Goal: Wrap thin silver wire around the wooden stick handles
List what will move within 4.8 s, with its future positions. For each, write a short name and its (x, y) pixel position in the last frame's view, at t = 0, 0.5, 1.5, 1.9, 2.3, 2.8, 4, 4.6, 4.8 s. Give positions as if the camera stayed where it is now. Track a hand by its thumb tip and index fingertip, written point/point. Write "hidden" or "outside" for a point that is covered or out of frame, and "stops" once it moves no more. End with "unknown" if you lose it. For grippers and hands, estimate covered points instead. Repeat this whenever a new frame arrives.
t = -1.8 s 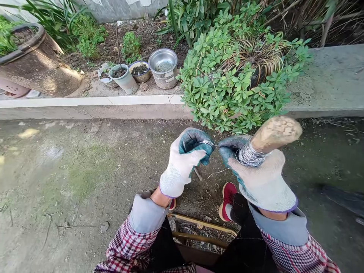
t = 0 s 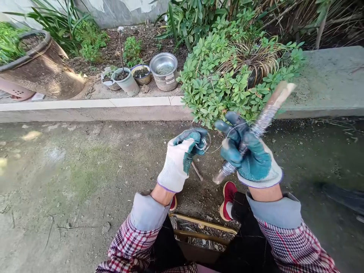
wire-wrapped wooden stick: (257, 129) (309, 123) (312, 123) (287, 118) (273, 122) (265, 123) (254, 132) (270, 133) (249, 130)
thin silver wire: (209, 142) (212, 142) (207, 135) (203, 132) (224, 148) (217, 144) (212, 157) (213, 153) (209, 154)
left hand: (198, 133)/(198, 135) (175, 121)/(173, 141) (171, 126)/(162, 110) (136, 120)/(143, 106) (214, 154)/(216, 147) (210, 148)/(210, 144) (211, 148)/(205, 145) (210, 154)/(211, 149) (207, 150)/(205, 146)
right hand: (245, 132)/(233, 125) (295, 119)/(284, 141) (283, 123)/(283, 145) (254, 128)/(264, 137) (243, 132)/(250, 136) (236, 134)/(232, 128) (220, 139)/(224, 136) (225, 139)/(230, 135) (217, 147)/(221, 140)

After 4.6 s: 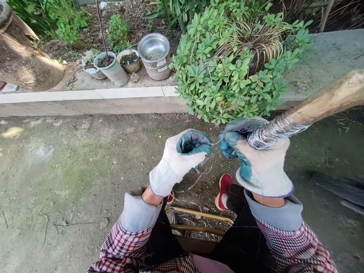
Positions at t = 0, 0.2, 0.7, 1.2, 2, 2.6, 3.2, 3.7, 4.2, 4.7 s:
wire-wrapped wooden stick: (279, 129) (252, 125) (248, 126) (254, 128) (252, 134) (243, 134) (230, 144) (237, 134) (238, 134) (260, 123)
thin silver wire: (210, 152) (206, 152) (211, 153) (212, 155) (210, 151) (212, 160) (208, 168) (208, 157) (208, 155) (200, 151)
left hand: (206, 152)/(207, 146) (203, 148)/(201, 144) (201, 146)/(204, 143) (200, 142)/(196, 139) (198, 147)/(198, 154) (205, 147)/(205, 143) (193, 136)/(192, 152) (205, 148)/(203, 142) (207, 149)/(206, 139) (207, 150)/(207, 149)
right hand: (224, 135)/(230, 130) (215, 144)/(219, 136) (216, 146)/(219, 141) (217, 145)/(221, 142) (219, 144)/(221, 140) (210, 153)/(215, 149) (204, 160)/(208, 157) (209, 150)/(212, 148) (209, 146)/(211, 139) (221, 135)/(221, 131)

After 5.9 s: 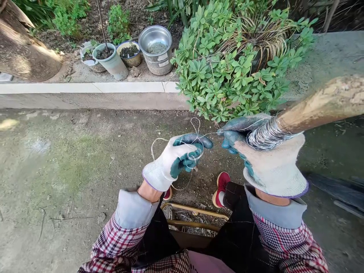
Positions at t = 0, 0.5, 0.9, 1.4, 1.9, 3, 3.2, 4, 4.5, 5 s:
wire-wrapped wooden stick: (276, 130) (238, 144) (216, 152) (263, 114) (264, 112) (295, 113) (300, 112) (232, 127) (241, 122) (244, 124)
thin silver wire: (197, 143) (198, 143) (193, 169) (203, 138) (209, 161) (209, 147) (205, 142) (203, 150) (191, 132) (190, 136)

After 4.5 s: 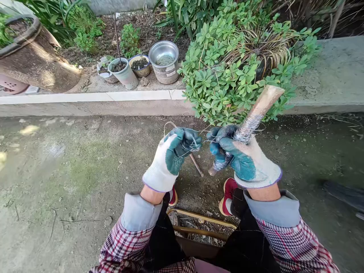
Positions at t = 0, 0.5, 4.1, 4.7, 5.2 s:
wire-wrapped wooden stick: (247, 129) (251, 130) hidden (238, 142) (238, 142)
thin silver wire: (199, 138) (198, 142) (80, 257) hidden hidden
left hand: (185, 131)/(187, 139) (177, 126)/(178, 133) outside (153, 149)/(167, 159) (168, 167)/(178, 171)
right hand: (219, 140)/(220, 139) (226, 143)/(225, 142) unknown

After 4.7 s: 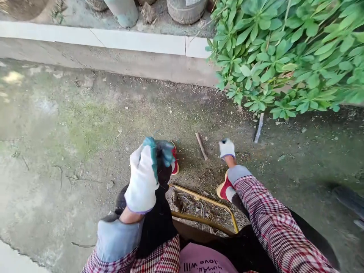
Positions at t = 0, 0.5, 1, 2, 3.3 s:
bare wooden stick: (201, 146) (201, 144) (242, 116) (191, 258) (170, 265)
left hand: (152, 135)/(172, 149) (173, 159)/(184, 165) (208, 184)/(209, 170) (197, 219)/(193, 215) (190, 260)/(188, 248)
right hand: (219, 140)/(221, 140) (198, 146)/(201, 145) (226, 122)/(230, 120) (204, 222)/(200, 211) (210, 221)/(205, 212)

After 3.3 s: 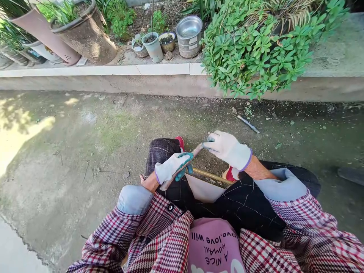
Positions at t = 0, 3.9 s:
left hand: (195, 155)/(195, 163) (190, 147)/(189, 154)

